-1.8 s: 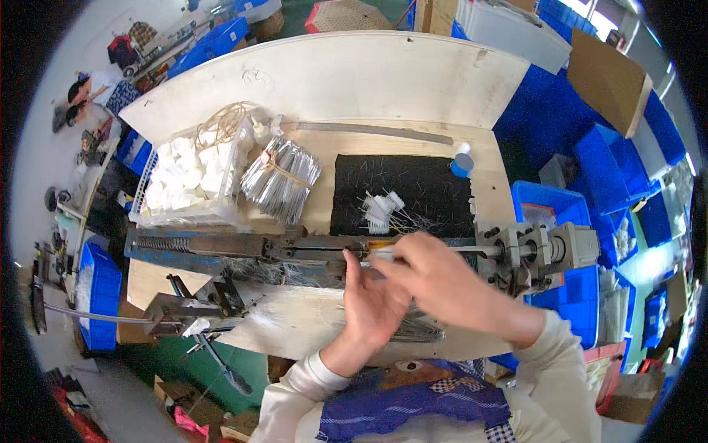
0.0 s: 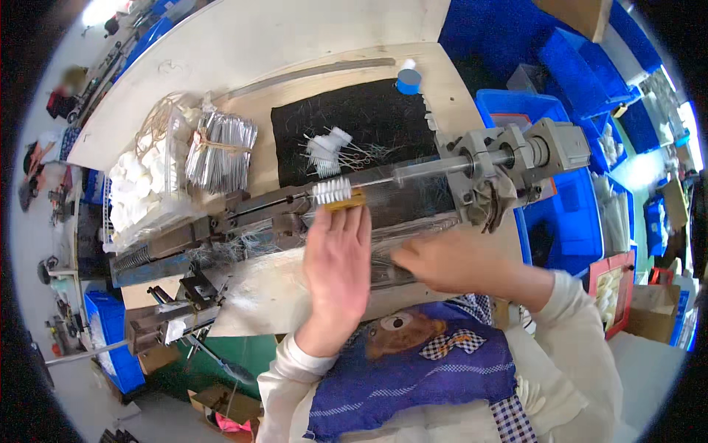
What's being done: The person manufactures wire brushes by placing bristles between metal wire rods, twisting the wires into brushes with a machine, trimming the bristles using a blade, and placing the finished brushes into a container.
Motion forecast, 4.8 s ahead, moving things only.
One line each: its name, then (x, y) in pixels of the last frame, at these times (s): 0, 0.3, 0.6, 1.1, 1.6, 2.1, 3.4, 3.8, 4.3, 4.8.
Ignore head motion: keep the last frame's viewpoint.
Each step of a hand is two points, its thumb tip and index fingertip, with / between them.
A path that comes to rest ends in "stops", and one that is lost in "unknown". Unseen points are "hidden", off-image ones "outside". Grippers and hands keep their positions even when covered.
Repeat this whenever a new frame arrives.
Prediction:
yellow bristle holder: (345, 200) (376, 204) (376, 204) (376, 204) hidden hidden (380, 200) (414, 237) (382, 165) (350, 157)
flat metal blade: hidden hidden (398, 299) (441, 291) (363, 207) hidden hidden hidden hidden hidden
brass clamp handle: (323, 258) (323, 258) (323, 258) (323, 258) (294, 246) (323, 258) stops
dark cutter lever: (227, 367) (227, 367) (200, 381) (226, 370) stops
white-bristled wire brush: (332, 190) (332, 190) (332, 190) (332, 190) (338, 187) (315, 164) stops
white-bristled wire brush: hidden hidden hidden hidden hidden hidden hidden (263, 290) (344, 188) (331, 183)
left hand: (313, 211)/(342, 192) (342, 319)/(354, 272) (211, 377)/(180, 381) (401, 317)/(383, 283) (281, 282)/(297, 277) (398, 213)/(396, 221) (220, 296)/(236, 296) (277, 288)/(294, 295) (346, 193)/(365, 204) (336, 189)/(358, 198)
right hand: (418, 265)/(409, 256) (408, 281)/(399, 276) (407, 286)/(402, 281) (429, 270)/(410, 253) (387, 199)/(370, 183) (369, 169)/(370, 160) (394, 213)/(385, 193) (421, 235)/(425, 222) (416, 160)/(395, 152) (371, 151)/(348, 147)

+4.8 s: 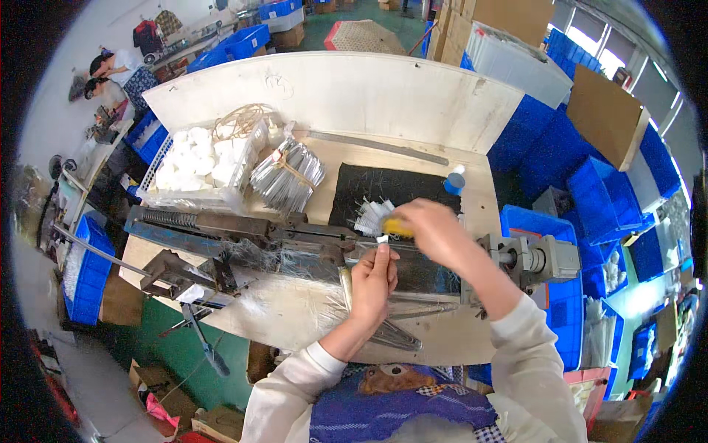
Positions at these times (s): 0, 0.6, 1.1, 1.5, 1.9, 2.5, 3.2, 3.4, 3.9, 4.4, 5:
yellow bristle holder: (398, 227) (384, 238) (377, 245) (377, 240) (371, 246) (381, 241) (413, 261) stops
flat metal blade: hidden hidden hidden hidden hidden hidden (409, 324) (422, 325) (500, 302) hidden hidden
dark cutter lever: (211, 353) (211, 353) (211, 353) (211, 353) (211, 353) (211, 353) (211, 353) (169, 340) (223, 341) stops
white-bristled wire brush: (383, 239) (386, 243) (374, 245) (378, 242) (376, 249) (383, 238) (391, 243) (391, 243) (391, 243) (391, 243) (382, 219)
left hand: (382, 246)/(395, 259) (356, 236)/(401, 237) (338, 245)/(388, 241) (341, 235)/(389, 233) (336, 237)/(387, 236) (325, 235)/(375, 236) (287, 341)/(285, 320) (182, 351)/(153, 336) (353, 343)/(325, 295) (351, 311)/(358, 316) (389, 311)/(385, 308)
right hand: (416, 228)/(401, 218) (405, 224)/(405, 209) (395, 242)/(391, 234) (400, 239)/(393, 232) (391, 248)/(383, 240) (417, 266)/(414, 244) (405, 326)/(414, 320) (415, 326)/(422, 321) (463, 304)/(476, 296) (436, 257)/(428, 245) (406, 230)/(408, 225)

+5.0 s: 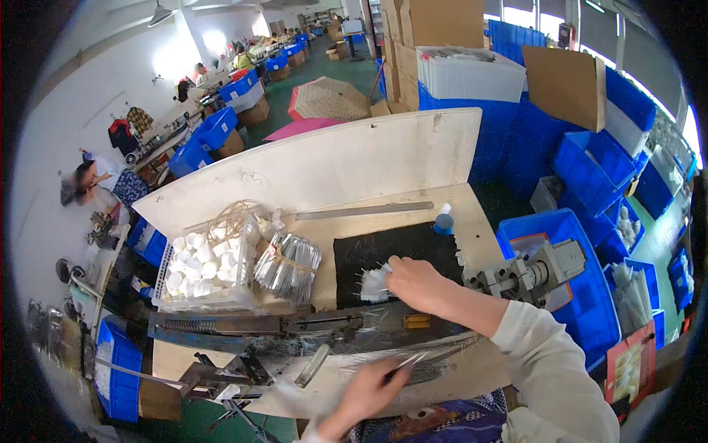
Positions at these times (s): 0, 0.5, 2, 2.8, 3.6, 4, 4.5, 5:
yellow bristle holder: (417, 321) hidden (420, 318) hidden (387, 311) (376, 313) (376, 320) (368, 315)
flat metal blade: hidden (392, 326) hidden hidden (391, 285) hidden hidden hidden
white-bristled wire brush: hidden hidden (278, 367) (393, 313) (378, 311) (381, 323) (377, 320) (371, 320)
left hand: (405, 371)/(402, 368) (368, 334)/(369, 322) (275, 377)/(293, 381) (395, 317)/(409, 328) (376, 318)/(400, 314) (349, 328)/(397, 310) (340, 326)/(381, 306) (343, 333)/(382, 311)
right hand: (401, 292)/(402, 286) (398, 325)/(389, 316) (427, 315)/(427, 303) (442, 351)/(443, 341) (391, 304)/(383, 302) (403, 317)/(386, 302) (395, 311)/(386, 307) (393, 331)/(377, 325)

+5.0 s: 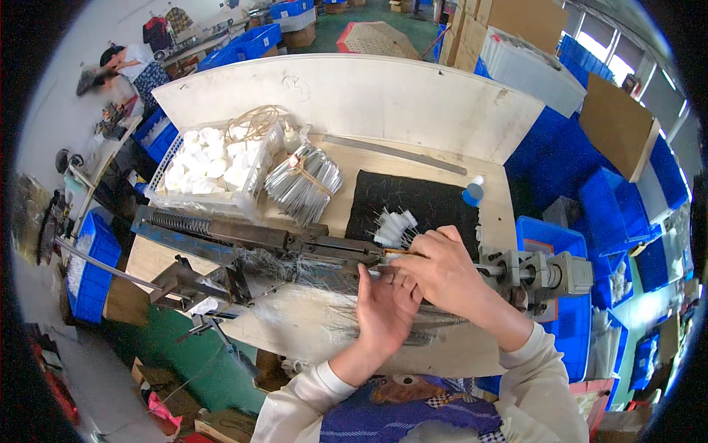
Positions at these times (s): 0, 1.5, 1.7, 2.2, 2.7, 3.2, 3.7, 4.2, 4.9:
yellow bristle holder: (394, 254) (399, 257) (392, 267) (407, 252) (402, 262) (398, 254) (402, 256) (405, 252) (435, 278)
white-bristled wire brush: (393, 260) (400, 260) (401, 259) (404, 256) (398, 262) (398, 258) (401, 258) (402, 258) (411, 262)
left hand: (358, 266)/(406, 255) (358, 269)/(402, 264) (353, 271)/(399, 266) (356, 265)/(398, 256) (360, 267)/(402, 255) (357, 261)/(400, 252) (355, 261)/(401, 256) (348, 264)/(397, 255) (400, 301)/(415, 290)
right hand: (412, 279)/(399, 268) (415, 293)/(402, 276) (407, 275)/(402, 265) (417, 251)/(418, 244) (411, 262)/(408, 255) (415, 257)/(412, 251) (418, 257)/(416, 249) (442, 287)/(431, 250) (437, 340)/(443, 329)

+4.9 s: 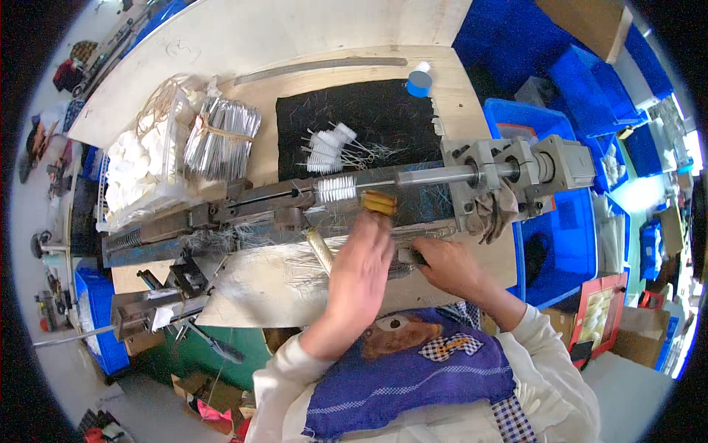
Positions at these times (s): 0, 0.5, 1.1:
flat metal blade: (412, 256) (553, 233) (485, 357)
dark cutter lever: (218, 347) (187, 366) outside
thin metal wire rod: hidden (467, 239) (370, 309)
left hand: (349, 238)/(369, 217) (201, 374)/(172, 377) (324, 366)/(348, 376)
right hand: (420, 263)/(423, 249) (530, 225)/(524, 219) (452, 360)/(384, 308)

